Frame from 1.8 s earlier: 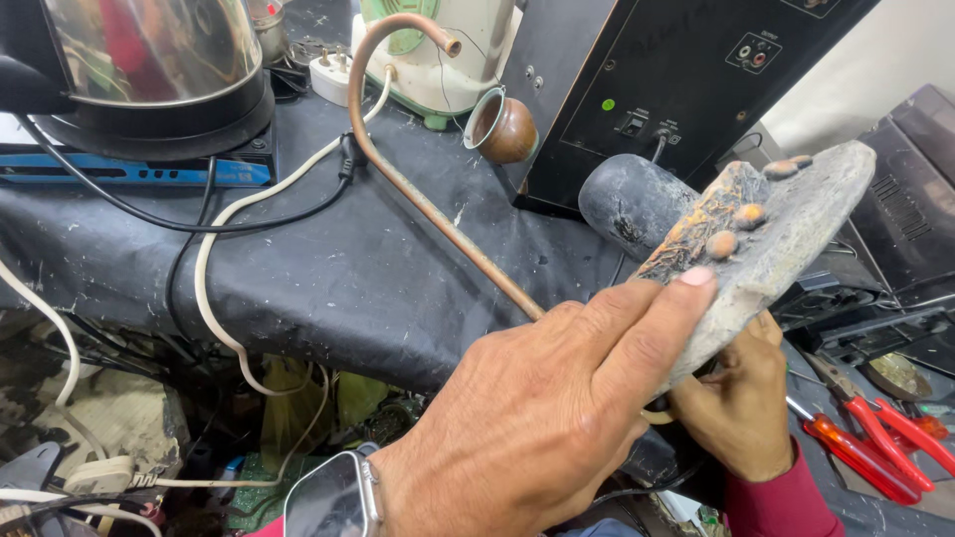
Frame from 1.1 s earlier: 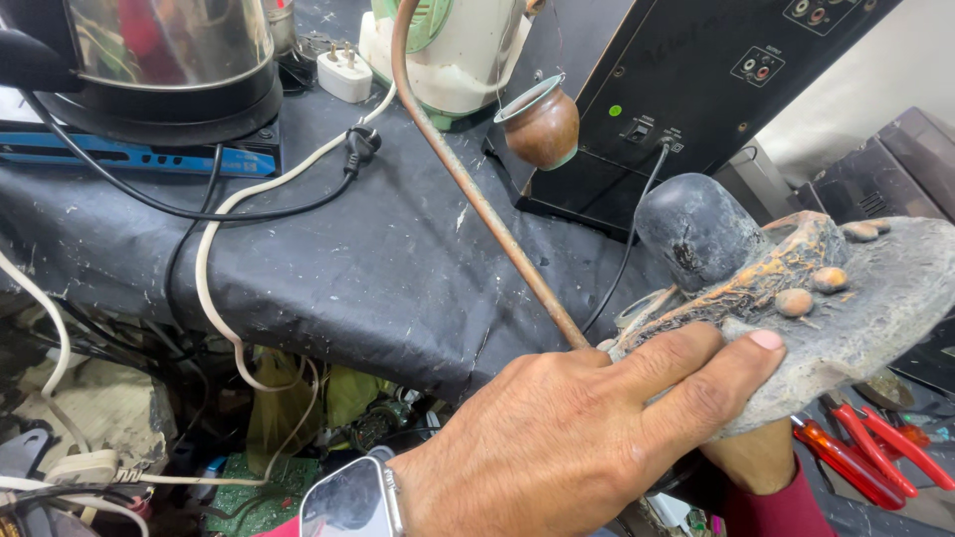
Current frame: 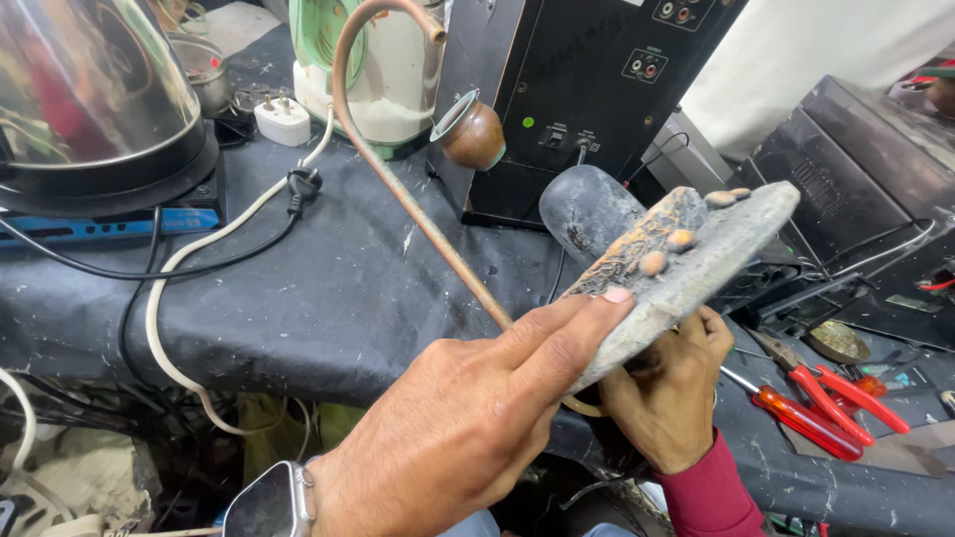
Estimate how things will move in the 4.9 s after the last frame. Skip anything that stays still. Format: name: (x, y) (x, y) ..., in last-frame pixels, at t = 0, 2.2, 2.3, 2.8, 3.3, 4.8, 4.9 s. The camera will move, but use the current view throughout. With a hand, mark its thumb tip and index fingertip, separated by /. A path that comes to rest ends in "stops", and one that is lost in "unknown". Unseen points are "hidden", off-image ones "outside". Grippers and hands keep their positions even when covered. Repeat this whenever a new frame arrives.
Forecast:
grey stone-look lingam fountain with copper pipe and hanging pot: (657, 268) (607, 250) (597, 248) (597, 247) (609, 246) (591, 251) (594, 254)
left hand: (540, 407)/(616, 286) (537, 403)/(574, 258) (540, 405)/(581, 259) (547, 399)/(566, 239) (558, 368)/(575, 221) (566, 394)/(559, 227) (565, 392)/(560, 231)

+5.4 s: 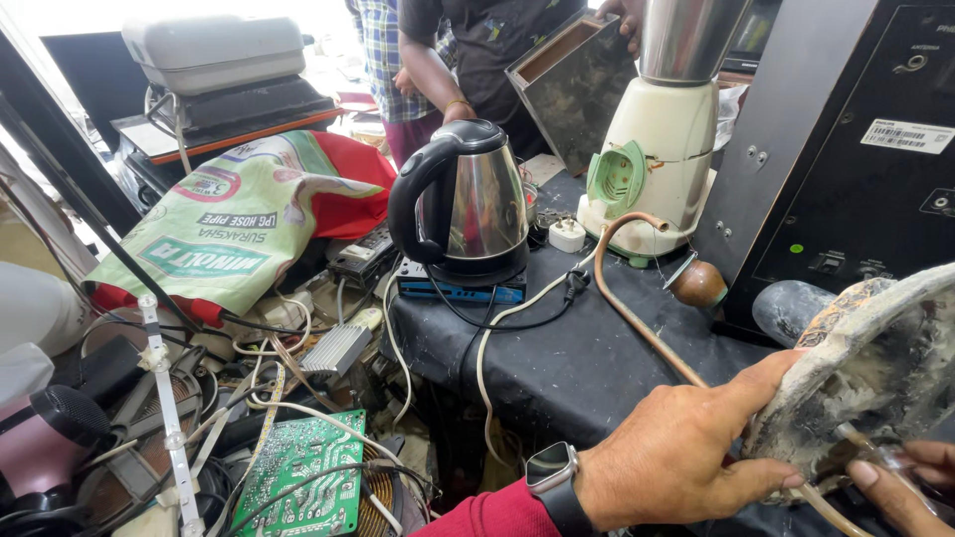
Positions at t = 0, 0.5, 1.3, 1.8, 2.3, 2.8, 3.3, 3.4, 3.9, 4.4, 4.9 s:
grey stone-look lingam fountain with copper pipe and hanging pot: (862, 376) (850, 372) (848, 372) (853, 374) (847, 371) (843, 368) (859, 370) (857, 372) (869, 373) (869, 357) (930, 349)
left hand: (793, 486)/(788, 349) (795, 479)/(802, 345) (798, 473)/(797, 350) (801, 474)/(801, 350) (798, 472)/(796, 349) (794, 468)/(794, 345) (788, 475)/(784, 342) (794, 481)/(790, 343) (795, 481)/(790, 345) (802, 478)/(808, 369) (784, 480)/(801, 432)
right hand: (853, 475)/(894, 461) (858, 507)/(915, 464) (851, 484)/(898, 472) (851, 479)/(892, 463) (884, 477)/(890, 442) (892, 468)/(881, 432) (879, 475)/(879, 430) (873, 483)/(882, 433) (878, 481)/(876, 471) (806, 427)/(886, 347) outside/(768, 268)

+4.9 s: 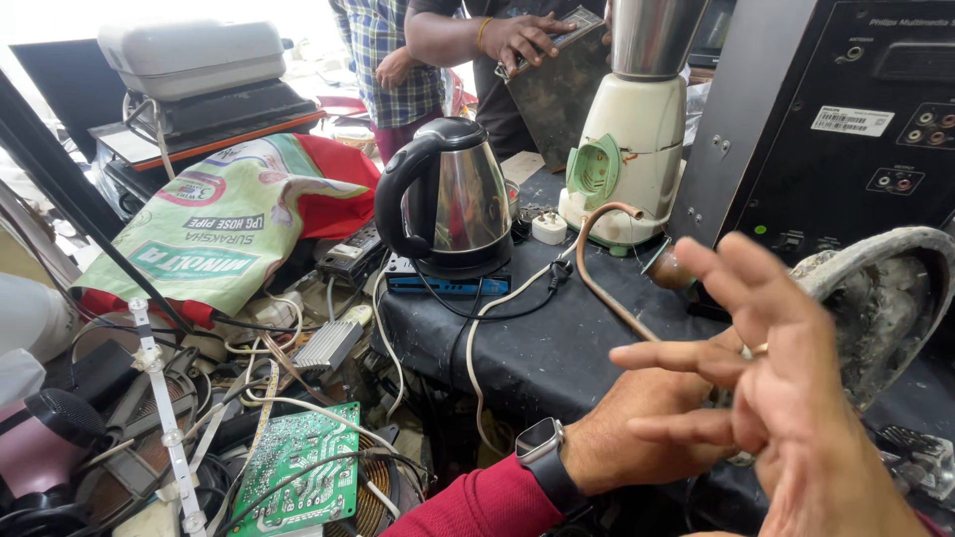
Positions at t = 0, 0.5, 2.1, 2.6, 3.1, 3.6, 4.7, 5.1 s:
grey stone-look lingam fountain with copper pipe and hanging pot: (868, 306) (812, 334) (824, 327) (815, 331) (826, 338) (823, 338) stops
left hand: (749, 435)/(762, 390) (753, 437)/(747, 316) stops
right hand: (652, 521)/(714, 235) (881, 432)/(914, 402) (878, 409)/outside (885, 420)/(934, 352) (879, 436)/(912, 393) (865, 442)/(889, 413) (854, 445)/(867, 420) (852, 445)/(864, 418)

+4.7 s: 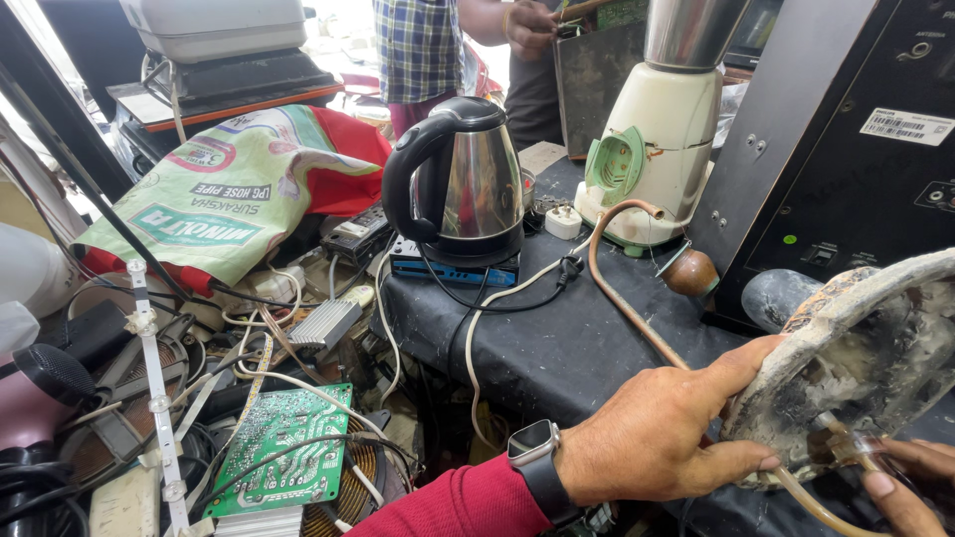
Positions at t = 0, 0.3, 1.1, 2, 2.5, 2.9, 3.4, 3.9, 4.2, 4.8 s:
left hand: (771, 469)/(777, 336) (770, 470)/(776, 339) (784, 474)/(790, 340) (782, 460)/(800, 320) (789, 471)/(801, 343) (789, 472)/(812, 329) (785, 469)/(795, 338) (788, 461)/(802, 328) (804, 466)/(811, 346) (796, 468)/(807, 345)
right hand: (865, 479)/(882, 453) (864, 479)/(880, 452) (855, 490)/(873, 431) (852, 476)/(881, 428) (863, 468)/(896, 449) (863, 469)/(894, 456) (868, 475)/(890, 479) (851, 484)/(876, 458) (846, 473)/(895, 448) (848, 462)/(870, 446)

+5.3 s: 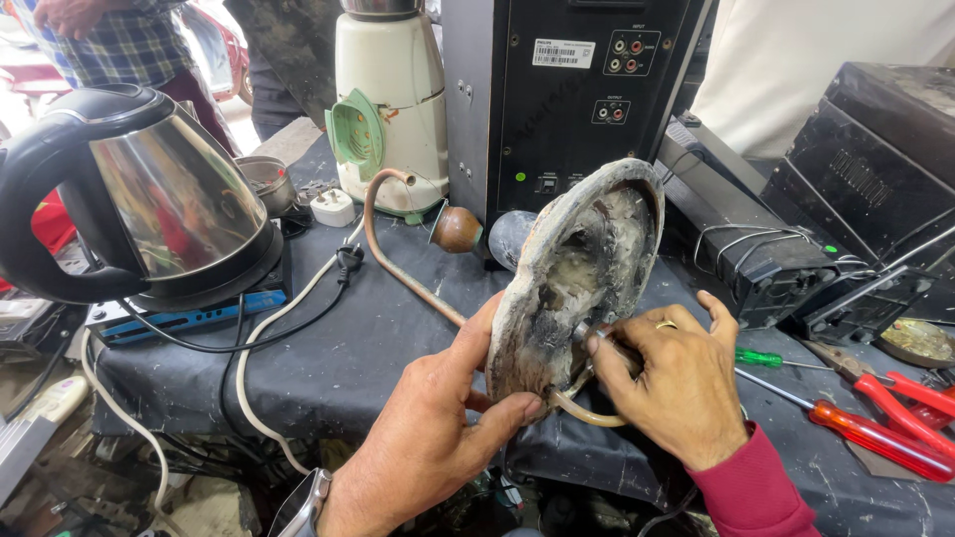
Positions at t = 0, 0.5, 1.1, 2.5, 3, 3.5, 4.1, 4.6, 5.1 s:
grey stone-look lingam fountain with copper pipe and hanging pot: (570, 288) (572, 289) (574, 291) (583, 276) (567, 278) (567, 283) (571, 286) (582, 284) (625, 285)
left hand: (539, 404)/(520, 284) (533, 405)/(520, 285) (539, 404)/(523, 288) (520, 413)/(503, 287) (523, 407)/(508, 282) (530, 399)/(514, 286) (532, 400)/(520, 290) (534, 415)/(524, 289) (526, 432)/(535, 322)
right hand: (594, 352)/(611, 344) (587, 358)/(606, 336) (588, 358)/(609, 332) (585, 366)/(587, 335) (575, 356)/(605, 338) (577, 359)/(610, 342) (588, 355)/(615, 331) (586, 361)/(612, 331) (631, 352)/(619, 341)

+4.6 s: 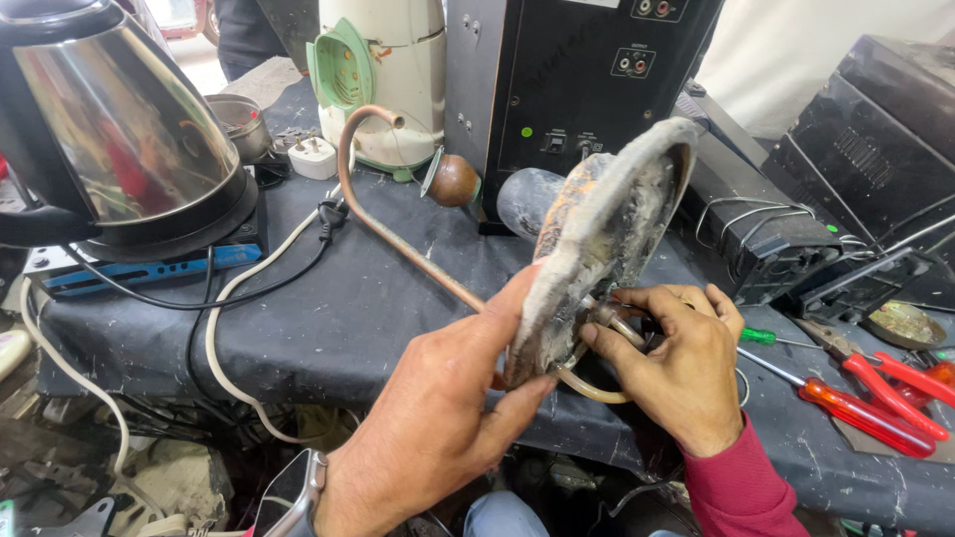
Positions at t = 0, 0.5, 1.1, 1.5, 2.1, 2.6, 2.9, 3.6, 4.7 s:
grey stone-look lingam fountain with copper pipe and hanging pot: (597, 251) (641, 254) (660, 275) (653, 273) (656, 269) (654, 267) (654, 268) (660, 268) (642, 261)
left hand: (548, 390)/(547, 252) (537, 408)/(558, 289) (529, 423)/(594, 309) (527, 428)/(591, 305) (522, 425)/(585, 304) (533, 417)/(583, 303) (540, 413)/(585, 306) (544, 407)/(589, 303) (533, 410)/(572, 291)
right hand: (588, 333)/(616, 303) (631, 325)/(618, 314) (609, 343)/(625, 305) (626, 344)/(630, 318) (628, 362)/(640, 327) (622, 359)/(642, 322) (620, 352)/(637, 322) (612, 353)/(634, 324) (606, 352)/(623, 315)

